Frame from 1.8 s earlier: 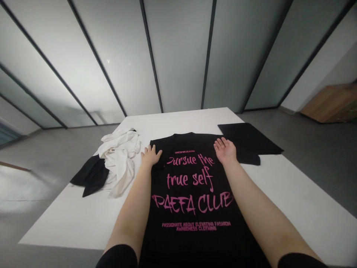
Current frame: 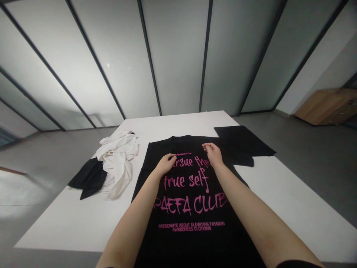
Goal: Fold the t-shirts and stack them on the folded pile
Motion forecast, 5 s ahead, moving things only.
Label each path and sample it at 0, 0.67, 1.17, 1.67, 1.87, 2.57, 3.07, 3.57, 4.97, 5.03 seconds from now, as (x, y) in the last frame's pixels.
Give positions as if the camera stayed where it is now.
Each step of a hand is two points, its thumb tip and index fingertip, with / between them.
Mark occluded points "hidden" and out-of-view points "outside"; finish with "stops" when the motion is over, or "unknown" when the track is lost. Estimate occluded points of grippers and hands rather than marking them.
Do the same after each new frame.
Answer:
right hand: (205, 145)/(203, 146) (195, 161)/(193, 156) (227, 147)/(224, 147) (243, 149)/(249, 146) (239, 155)/(255, 152) (241, 148)/(245, 148) (211, 157)/(211, 158) (208, 163)/(210, 154) (202, 145)/(209, 139) (201, 145)/(209, 139)

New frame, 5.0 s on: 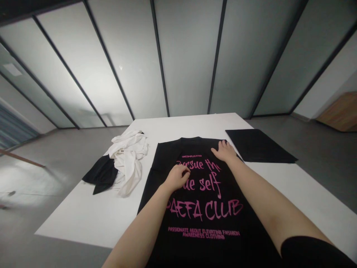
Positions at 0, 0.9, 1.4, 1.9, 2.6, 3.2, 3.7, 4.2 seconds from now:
black t-shirt with pink lettering: (201, 205) (201, 206) (201, 206) (201, 209) (199, 207) (202, 218) stops
left hand: (189, 173)/(191, 175) (189, 171)/(192, 174) (188, 174)/(190, 176) (169, 166)/(166, 161) (151, 175)/(147, 177) (157, 175)/(152, 174) (173, 159)/(170, 154) (154, 153)/(156, 150)
right hand: (212, 148)/(220, 142) (211, 152)/(217, 147) (221, 154)/(219, 152) (239, 159)/(242, 156) (244, 172)/(248, 177) (245, 167)/(251, 166) (213, 158)/(214, 153) (235, 151)/(235, 148)

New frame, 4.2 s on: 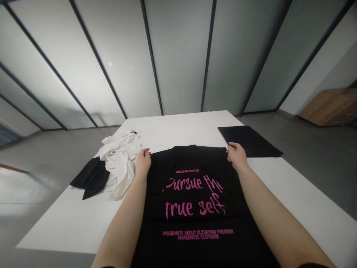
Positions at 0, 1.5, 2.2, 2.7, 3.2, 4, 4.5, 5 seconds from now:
black t-shirt with pink lettering: (195, 214) (195, 214) (195, 212) (195, 214) (188, 192) (188, 194) (189, 193) (182, 180)
left hand: (147, 153)/(149, 149) (153, 154)/(153, 154) (153, 155)/(154, 154) (154, 153)/(154, 154) (153, 133)/(150, 130) (144, 160)/(141, 161) (148, 155)/(149, 154) (146, 145)/(145, 144)

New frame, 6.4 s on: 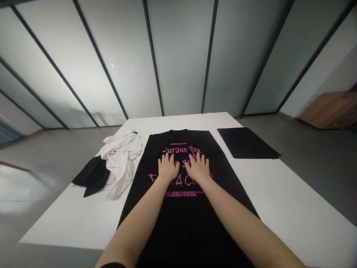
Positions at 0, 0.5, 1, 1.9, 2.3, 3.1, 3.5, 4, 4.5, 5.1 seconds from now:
left hand: (177, 162)/(172, 154) (152, 163)/(146, 159) (162, 167)/(154, 159) (156, 165)/(147, 160) (138, 165)/(139, 164) (145, 166)/(140, 171) (142, 164)/(140, 171) (145, 164)/(140, 170) (141, 165)/(138, 168) (165, 169)/(163, 162)
right hand: (186, 162)/(190, 154) (209, 160)/(208, 159) (211, 154)/(209, 155) (211, 153)/(210, 155) (220, 159)/(221, 157) (229, 158)/(231, 162) (227, 163)/(228, 164) (223, 164)/(228, 158) (230, 163)/(230, 161) (201, 162)/(205, 154)

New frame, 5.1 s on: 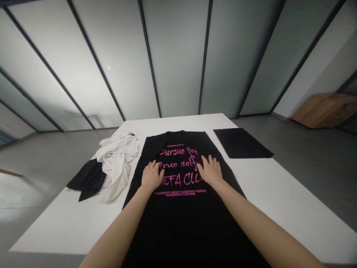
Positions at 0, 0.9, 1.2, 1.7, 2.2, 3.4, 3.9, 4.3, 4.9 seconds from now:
black t-shirt with pink lettering: (180, 181) (178, 183) (179, 183) (180, 183) (179, 184) (178, 182) (176, 182) (171, 181) (171, 181)
left hand: (162, 170)/(160, 163) (175, 179)/(178, 179) (169, 151)/(172, 149) (162, 166)/(158, 161) (212, 224)/(212, 196) (213, 157)/(212, 151) (202, 150)/(202, 148) (191, 148)/(192, 149) (183, 152)/(184, 147)
right hand: (198, 163)/(202, 155) (183, 191)/(176, 184) (190, 151)/(188, 150) (209, 158)/(205, 158) (213, 162)/(211, 161) (214, 171)/(211, 160) (205, 178)/(200, 165) (207, 204)/(192, 180) (204, 233)/(193, 233)

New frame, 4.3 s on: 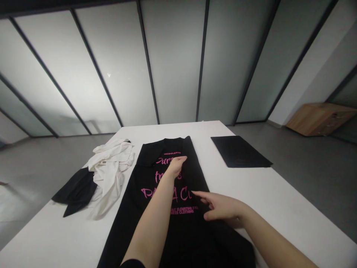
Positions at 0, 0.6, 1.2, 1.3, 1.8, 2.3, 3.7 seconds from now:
black t-shirt with pink lettering: (167, 194) (166, 194) (166, 195) (166, 195) (164, 194) (165, 194) (165, 182)
left hand: (188, 157)/(189, 158) (180, 161)/(181, 155) (178, 162)/(178, 154) (178, 162)/(178, 154) (180, 161)/(177, 156) (180, 159)/(177, 153) (184, 156)/(184, 153)
right hand: (206, 220)/(190, 191) (202, 257)/(190, 257) (196, 247)/(189, 250) (195, 250)/(190, 252) (189, 207)/(183, 209) (191, 200)/(186, 188) (188, 206)/(184, 187)

